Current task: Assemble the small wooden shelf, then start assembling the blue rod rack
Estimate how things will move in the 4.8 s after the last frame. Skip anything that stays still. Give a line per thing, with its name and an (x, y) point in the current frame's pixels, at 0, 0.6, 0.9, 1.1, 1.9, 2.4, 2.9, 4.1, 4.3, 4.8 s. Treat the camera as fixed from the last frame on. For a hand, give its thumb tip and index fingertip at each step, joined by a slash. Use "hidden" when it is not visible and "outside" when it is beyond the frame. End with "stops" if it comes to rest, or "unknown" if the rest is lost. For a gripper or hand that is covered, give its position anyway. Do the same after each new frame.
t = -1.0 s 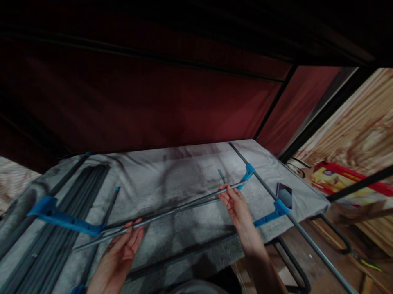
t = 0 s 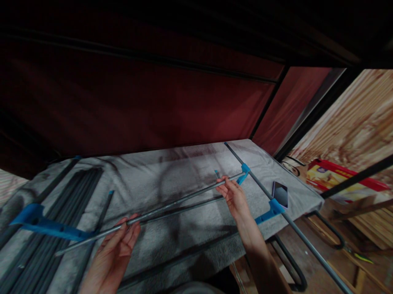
gray metal rod: (171, 204) (167, 198) (166, 194) (165, 193) (165, 196) (162, 201) (164, 200) (175, 192) stops
gray rod rack frame with blue connectors: (187, 253) (187, 253) (188, 252) (188, 250) (182, 254) (166, 274) (158, 290) (158, 277) (157, 274) (160, 274)
left hand: (128, 224)/(125, 222) (139, 209)/(132, 214) (138, 203)/(134, 206) (139, 199)/(134, 206) (142, 203)/(139, 205) (138, 206)/(142, 208) (135, 205)/(142, 204) (27, 217)/(39, 207) (27, 219)/(34, 205) (53, 221)/(46, 209)
right hand: (227, 180)/(226, 181) (240, 186)/(246, 179) (240, 183)/(245, 173) (239, 183)/(245, 172) (239, 183)/(246, 171) (238, 184)/(243, 176) (227, 201)/(228, 192) (193, 188)/(192, 189) stops

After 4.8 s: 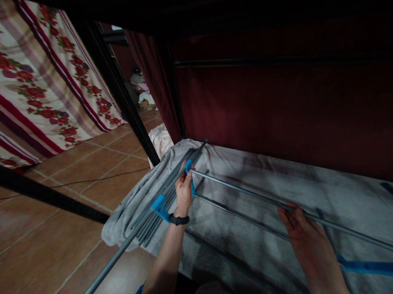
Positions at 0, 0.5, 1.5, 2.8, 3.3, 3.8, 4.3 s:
gray metal rod: (269, 199) (265, 198) (266, 199) (294, 203) (295, 203) (292, 202) (275, 197)
gray rod rack frame with blue connectors: (244, 269) (243, 265) (244, 268) (266, 268) (267, 268) (256, 266) (248, 268)
right hand: (298, 212)/(296, 210) (298, 213)/(297, 213) (296, 212)/(293, 213) (263, 201)/(266, 199) (264, 200)/(267, 199) (287, 218)/(280, 206) (377, 259)/(390, 263)

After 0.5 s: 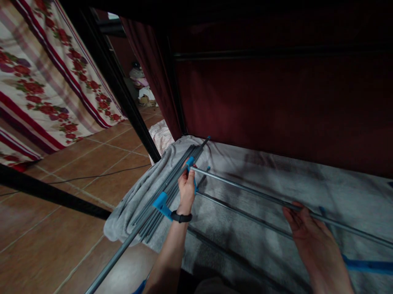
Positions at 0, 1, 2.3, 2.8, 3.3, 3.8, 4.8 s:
gray metal rod: (270, 198) (271, 199) (300, 203) (302, 203) (299, 203) (282, 196) (282, 196)
gray rod rack frame with blue connectors: (246, 264) (247, 267) (269, 267) (270, 267) (259, 265) (250, 265) (254, 252)
right hand: (303, 212)/(301, 212) (301, 211)/(298, 212) (266, 200)/(270, 198) (268, 199)/(270, 198) (292, 217)/(285, 205) (382, 259)/outside unknown

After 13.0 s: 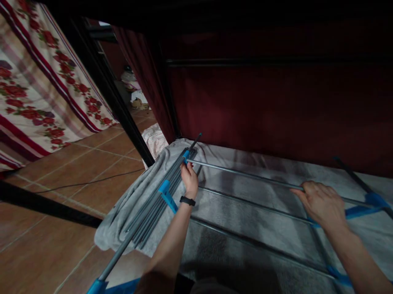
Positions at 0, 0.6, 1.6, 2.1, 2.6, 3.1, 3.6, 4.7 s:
gray metal rod: (258, 178) (258, 178) (265, 183) stops
gray metal rod: hidden hidden hidden hidden (156, 154) (235, 118) (329, 205) (234, 206)
right hand: (291, 192)/(303, 195) (290, 192)/(301, 192) (266, 255)/(260, 245) (268, 255)/(261, 246) (265, 252)/(260, 245) (266, 249)/(261, 244) (275, 250)/(268, 239) (333, 244)/(331, 243)

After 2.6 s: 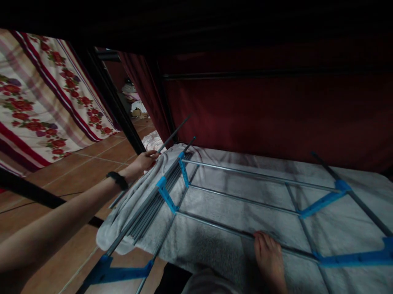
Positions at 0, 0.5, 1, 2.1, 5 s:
gray metal rod: (155, 155) (220, 122) (290, 185) (224, 199) (235, 210)
left hand: (158, 141)/(156, 141) (214, 126)/(214, 124) (257, 185)/(259, 180) (214, 201)/(219, 198) (195, 193)/(194, 192)
right hand: (257, 243)/(252, 237) (257, 240)/(253, 236) (264, 239)/(258, 230) (307, 224)/(307, 225) unknown

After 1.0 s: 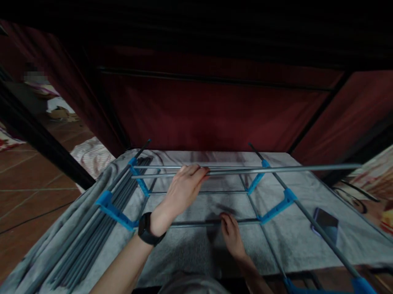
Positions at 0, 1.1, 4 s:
gray metal rod: (230, 171) (186, 198) (196, 205)
left hand: (207, 178)/(209, 172) (176, 203)/(182, 199) (153, 201)/(153, 201)
right hand: (224, 222)/(219, 217) (248, 199)/(248, 199) unknown

